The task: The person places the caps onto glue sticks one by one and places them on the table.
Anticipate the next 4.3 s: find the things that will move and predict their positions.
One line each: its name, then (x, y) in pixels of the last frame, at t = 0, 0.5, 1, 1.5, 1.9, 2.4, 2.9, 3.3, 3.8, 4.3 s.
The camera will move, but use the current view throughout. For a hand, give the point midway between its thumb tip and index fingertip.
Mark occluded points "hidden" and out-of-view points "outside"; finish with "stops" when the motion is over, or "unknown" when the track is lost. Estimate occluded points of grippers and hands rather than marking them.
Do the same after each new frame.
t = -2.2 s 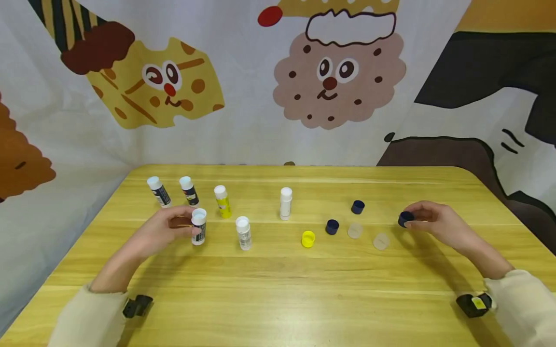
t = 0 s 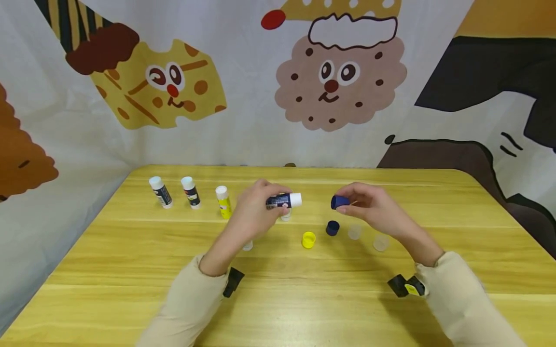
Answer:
dark blue glue stick: (281, 201) (294, 207) (298, 208) stops
dark blue cap: (340, 202) (324, 206) (324, 208) (324, 207) (323, 207) (323, 207) (324, 208) stops
left hand: (292, 202) (305, 208) (308, 208) (307, 209) (308, 211) (311, 209) (313, 210) stops
right hand: (338, 203) (323, 207) (321, 210) (320, 209) (319, 209) (321, 208) (322, 210) stops

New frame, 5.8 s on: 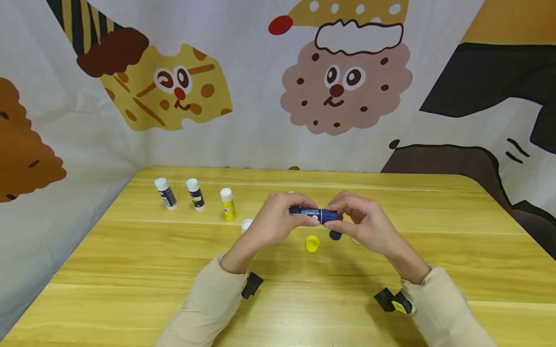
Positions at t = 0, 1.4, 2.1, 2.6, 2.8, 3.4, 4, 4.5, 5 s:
dark blue glue stick: (305, 214) (307, 214) (312, 209) (322, 201) (327, 198) (334, 193) (336, 195) stops
dark blue cap: (330, 217) (332, 216) (339, 209) (349, 200) (354, 197) (359, 191) (359, 191) (356, 191) (352, 186)
left hand: (321, 217) (322, 216) (315, 209) (292, 195) (280, 189) (250, 186) (228, 192) (219, 195) (213, 200)
right hand: (328, 222) (332, 220) (339, 213) (350, 205) (354, 201) (358, 194) (358, 193) (355, 192) (349, 188)

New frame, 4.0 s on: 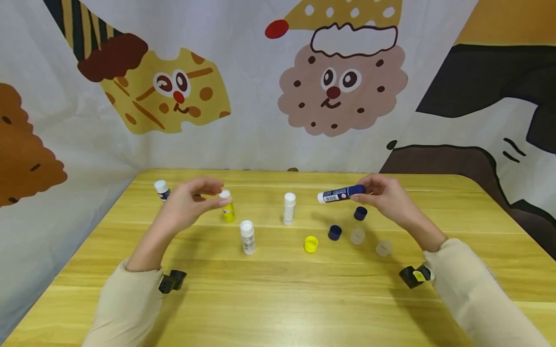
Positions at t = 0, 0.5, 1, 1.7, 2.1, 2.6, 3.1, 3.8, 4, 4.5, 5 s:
dark blue glue stick: (334, 196) (334, 199) (334, 198) (332, 196) (328, 193) (325, 191) stops
dark blue cap: (356, 191) (353, 192) (349, 187) (343, 182) (339, 178) (332, 176) (330, 175) stops
left hand: (226, 193) (218, 196) (211, 201) (202, 204) (200, 206) (199, 207) (195, 207) (184, 205) (180, 205) (173, 204) (167, 204)
right hand: (355, 193) (352, 193) (347, 188) (343, 182) (338, 178) (333, 175) (330, 174) (328, 175) (329, 174) (335, 176) (346, 178)

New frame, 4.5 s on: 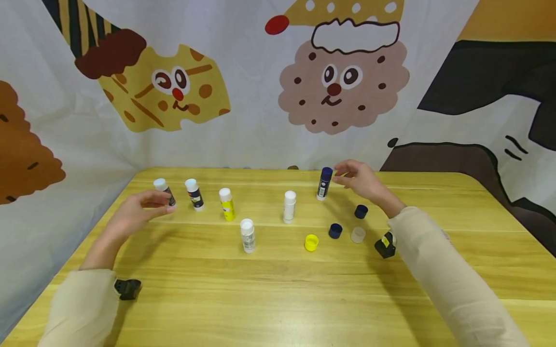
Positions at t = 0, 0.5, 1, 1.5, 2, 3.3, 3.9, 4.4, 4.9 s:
left hand: (172, 203) (166, 202) (164, 201) (159, 198) (156, 195) (159, 191) (161, 190) (165, 193) (164, 195)
right hand: (336, 174) (347, 176) (363, 181) (370, 190) (374, 197) (367, 208) (366, 209) stops

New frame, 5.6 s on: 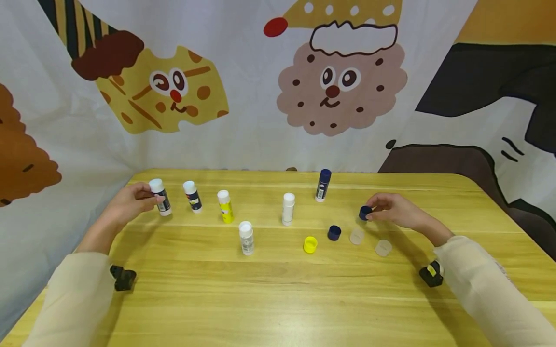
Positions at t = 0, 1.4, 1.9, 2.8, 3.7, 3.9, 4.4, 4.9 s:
dark blue glue stick: (161, 197) (167, 201) (178, 200) (206, 207) (226, 217) (232, 217) (241, 216) (255, 214)
dark blue cap: (366, 213) (373, 203) (369, 204) (363, 207) (353, 210) (348, 211) (339, 214) (330, 216)
left hand: (162, 195) (171, 195) (183, 198) (210, 208) (233, 218) (240, 219) (249, 218) (263, 215)
right hand: (369, 213) (375, 204) (371, 205) (361, 206) (349, 211) (347, 212) (338, 216) (330, 218)

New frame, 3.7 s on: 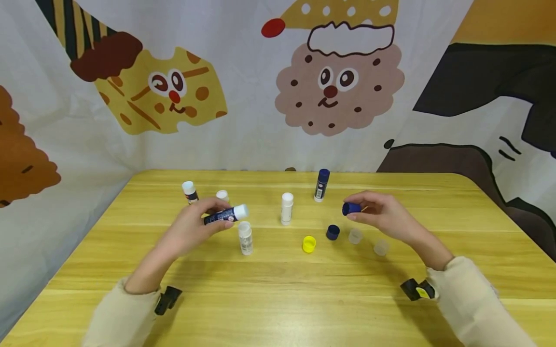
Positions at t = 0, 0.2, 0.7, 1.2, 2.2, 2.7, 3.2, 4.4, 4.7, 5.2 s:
dark blue glue stick: (224, 217) (230, 217) (240, 215) (253, 214) (280, 217) (286, 220) (289, 221) (292, 218) stops
dark blue cap: (351, 209) (347, 210) (337, 213) (329, 216) (320, 218) stops
left hand: (232, 218) (238, 219) (248, 217) (261, 215) (287, 219) (294, 222) (296, 223) (303, 221) stops
right hand: (348, 210) (345, 212) (336, 215) (328, 217) (319, 221) (314, 222) (314, 222) (318, 219) stops

